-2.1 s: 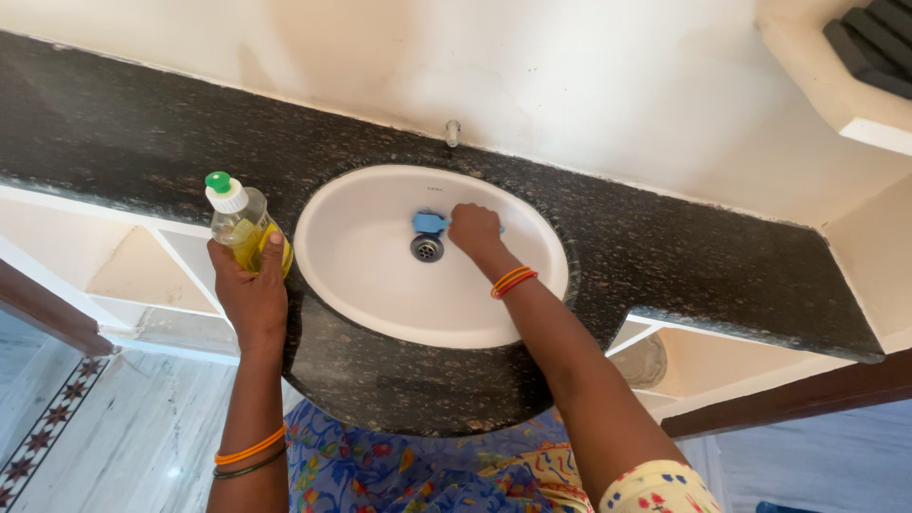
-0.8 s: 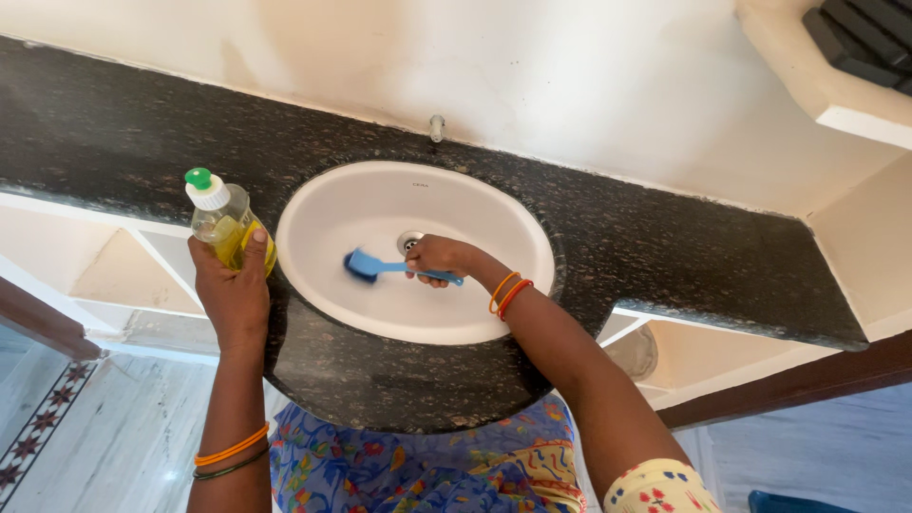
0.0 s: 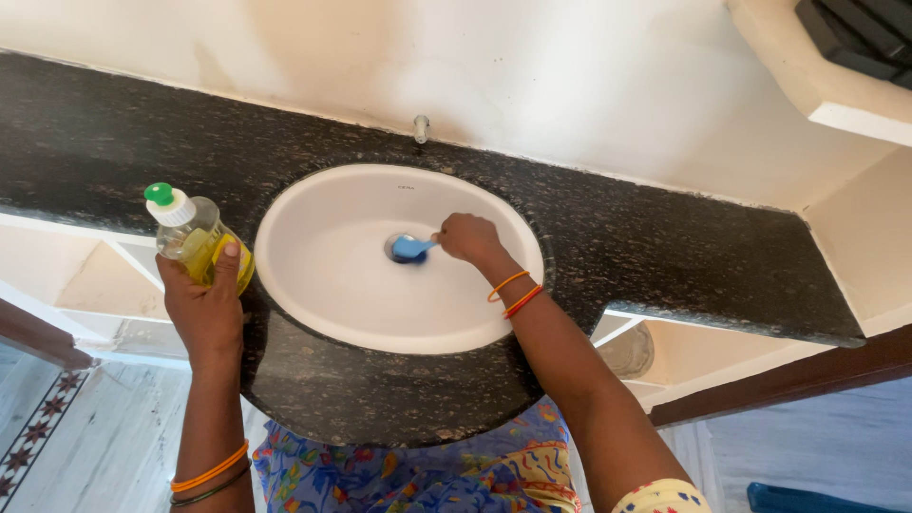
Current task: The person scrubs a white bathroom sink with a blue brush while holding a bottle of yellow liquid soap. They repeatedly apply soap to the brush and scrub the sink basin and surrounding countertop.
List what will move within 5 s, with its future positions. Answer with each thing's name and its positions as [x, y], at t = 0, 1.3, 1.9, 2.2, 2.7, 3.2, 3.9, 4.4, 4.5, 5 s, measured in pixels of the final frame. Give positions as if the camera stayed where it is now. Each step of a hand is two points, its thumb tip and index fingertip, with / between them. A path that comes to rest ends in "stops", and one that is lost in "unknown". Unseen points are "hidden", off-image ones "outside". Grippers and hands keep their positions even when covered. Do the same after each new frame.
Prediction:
bottle of yellow liquid soap: [200, 244] [224, 242] [221, 242] [225, 242] [226, 245] [256, 242] [246, 202] [256, 192] stops
blue scrub brush: [425, 245] [358, 271] [416, 228] [440, 213] [446, 186] [458, 208] [432, 165] [291, 167] [244, 173] [309, 180]
left hand: [233, 242]/[189, 228] [266, 252]/[230, 248] [264, 253]/[231, 244] [267, 252]/[235, 249] [265, 252]/[233, 249] [293, 257]/[256, 258] [281, 211]/[249, 205] [281, 221]/[252, 213] stops
right hand: [436, 237]/[448, 245] [386, 267]/[390, 272] [424, 235]/[431, 238] [458, 216]/[462, 217] [470, 187]/[467, 182] [476, 209]/[474, 202] [456, 183]/[444, 161] [315, 174]/[300, 158] [295, 180]/[283, 164] [333, 191]/[313, 170]

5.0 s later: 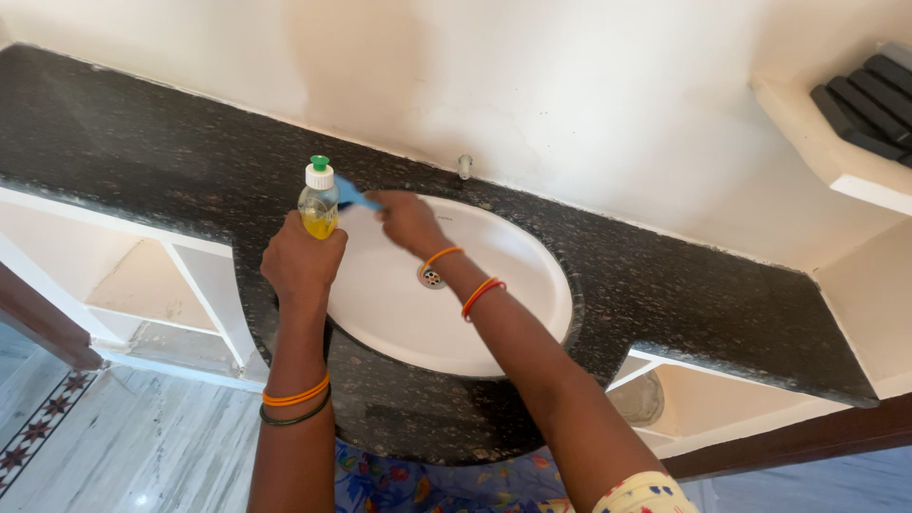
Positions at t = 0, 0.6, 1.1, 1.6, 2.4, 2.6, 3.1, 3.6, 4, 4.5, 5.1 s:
bottle of yellow liquid soap: [319, 207] [316, 208] [294, 221] [294, 225] [295, 224] [294, 226] [295, 227] [300, 224] [281, 222] [274, 224] [286, 221]
blue scrub brush: [362, 201] [519, 220] [604, 323] [609, 228] [640, 300] [615, 380] [608, 342] [535, 400] [485, 332] [378, 234] [495, 232]
left hand: [338, 233]/[310, 227] [339, 232]/[310, 226] [327, 238]/[306, 230] [328, 241]/[308, 229] [329, 241]/[310, 226] [327, 246]/[309, 233] [328, 243]/[310, 224] [334, 241]/[318, 227] [316, 231]/[297, 214] [312, 225]/[289, 220] [320, 229]/[296, 220]
right hand: [383, 213]/[366, 192] [537, 238]/[525, 215] [638, 344]/[619, 321] [630, 244]/[623, 229] [667, 321]/[653, 297] [652, 401]/[631, 374] [642, 364]/[622, 341] [581, 398]/[551, 381] [520, 324]/[497, 318] [402, 253]/[389, 235] [515, 237]/[510, 229]

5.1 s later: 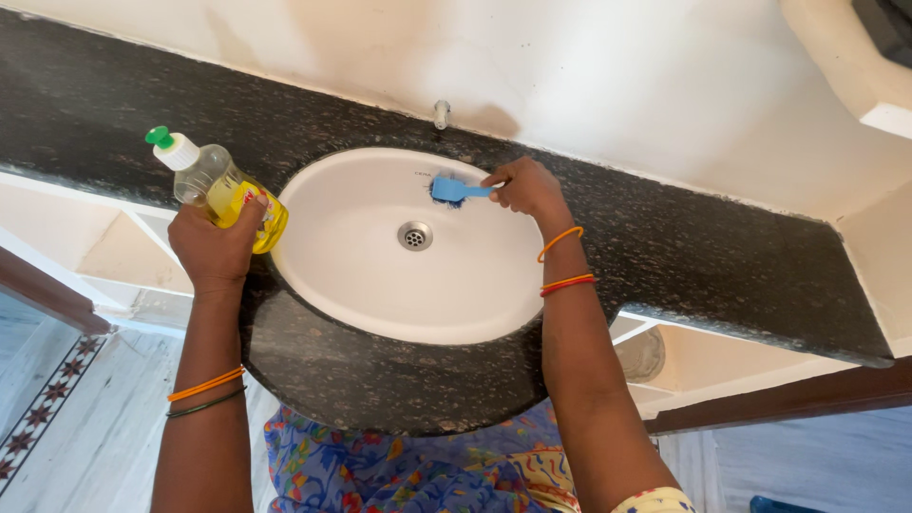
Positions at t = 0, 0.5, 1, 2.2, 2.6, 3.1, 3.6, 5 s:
blue scrub brush: [472, 191] [439, 195] [452, 188] [392, 191] [404, 208] [403, 208] [366, 222] [432, 234]
right hand: [494, 196]/[488, 187] [463, 197]/[464, 197] [473, 188]/[477, 188] [420, 208]/[422, 209] [424, 210]/[424, 212] [418, 209]/[421, 211] [400, 230]/[382, 219] [463, 230]/[449, 219]

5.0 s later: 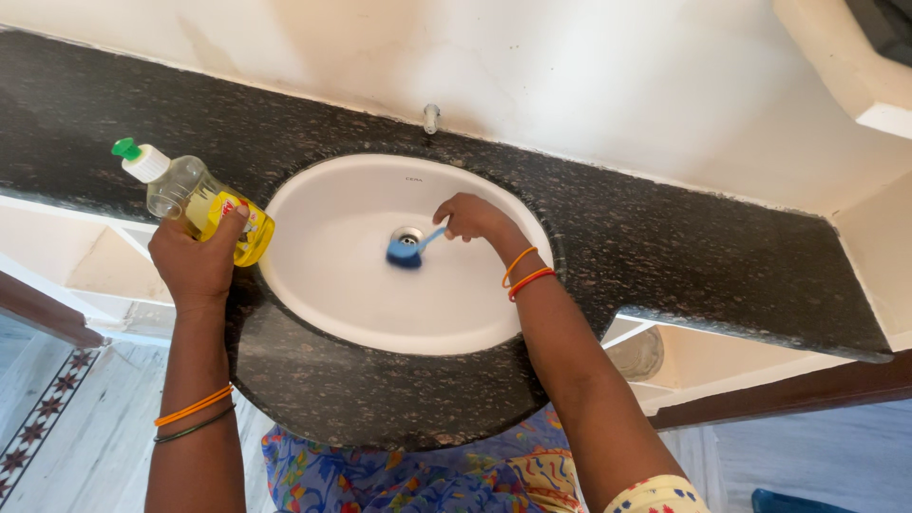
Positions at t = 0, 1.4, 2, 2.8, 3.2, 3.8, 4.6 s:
blue scrub brush: [425, 241] [449, 251] [409, 223] [444, 264] [454, 284] [358, 253] [421, 257]
right hand: [455, 236]/[441, 225] [477, 242]/[463, 234] [432, 219]/[422, 222] [463, 255]/[462, 262] [479, 273]/[477, 274] [380, 254]/[377, 253] [444, 257]/[444, 264]

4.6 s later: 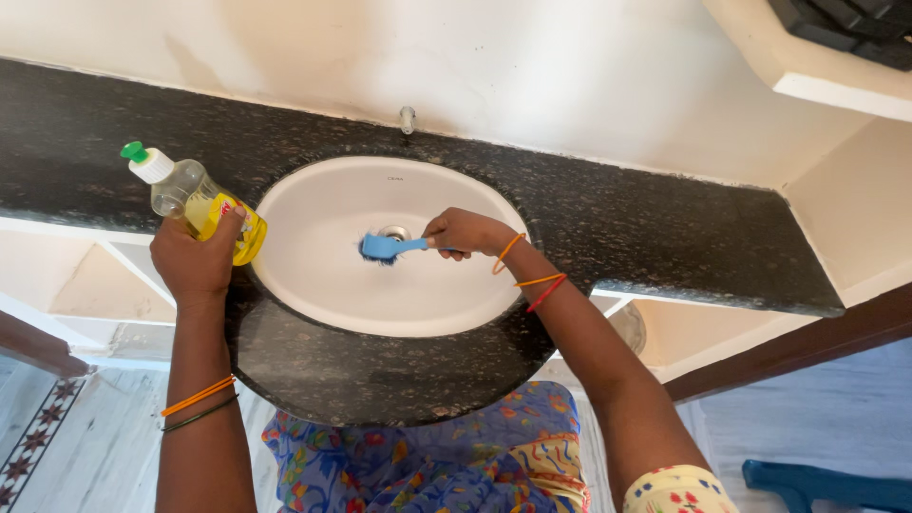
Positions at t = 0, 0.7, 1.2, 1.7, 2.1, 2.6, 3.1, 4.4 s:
bottle of yellow liquid soap: [200, 202] [334, 196] [374, 189] [451, 144] [503, 140] [492, 149] [494, 147] [526, 127]
blue scrub brush: [406, 245] [390, 184] [360, 163] [362, 181] [391, 245] [375, 221] [423, 219] [335, 174]
left hand: [238, 208]/[210, 205] [355, 218]/[346, 215] [388, 188]/[383, 184] [380, 204]/[380, 197] [377, 253]/[377, 245] [362, 228]/[362, 231] [399, 232]/[414, 217] [330, 189]/[329, 165]
right hand: [428, 244]/[428, 251] [412, 203]/[402, 183] [405, 234]/[383, 183] [436, 168]/[449, 135] [509, 163]/[522, 133] [508, 170]/[514, 140] [509, 169]/[515, 139] [512, 140]/[532, 130]

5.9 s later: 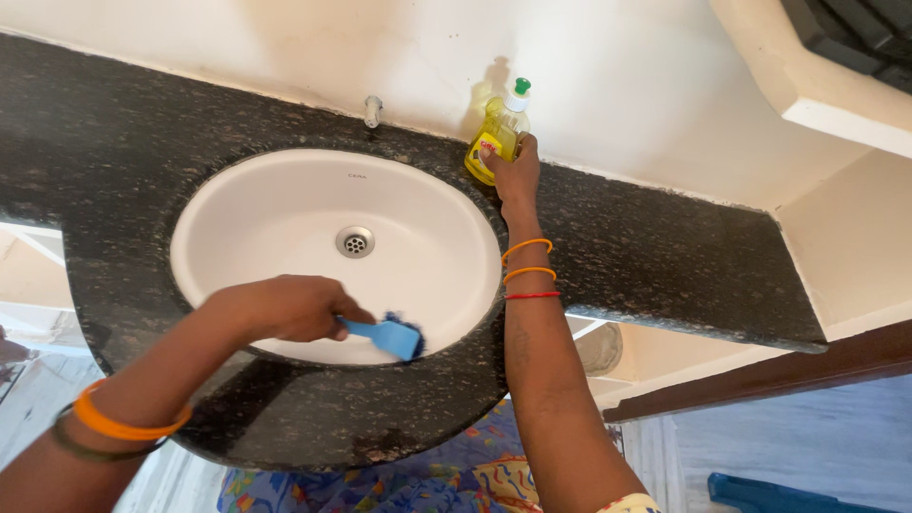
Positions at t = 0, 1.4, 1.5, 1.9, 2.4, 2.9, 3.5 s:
bottle of yellow liquid soap: [499, 137] [349, 199] [345, 199] [368, 210] [212, 156] [157, 156] [158, 158]
blue scrub brush: [370, 332] [376, 164] [375, 164] [373, 147] [382, 199] [392, 219] [385, 212]
left hand: [340, 334]/[368, 324] [361, 197]/[371, 195] [356, 195]/[375, 193] [376, 211]/[389, 205] [244, 162]/[223, 149] [191, 151]/[160, 155] [190, 150]/[163, 156]
right hand: [484, 151]/[511, 137] [383, 241]/[372, 238] [373, 234]/[363, 230] [381, 204]/[366, 210] [422, 216]/[415, 215] [419, 215]/[415, 216] [420, 209]/[409, 208]

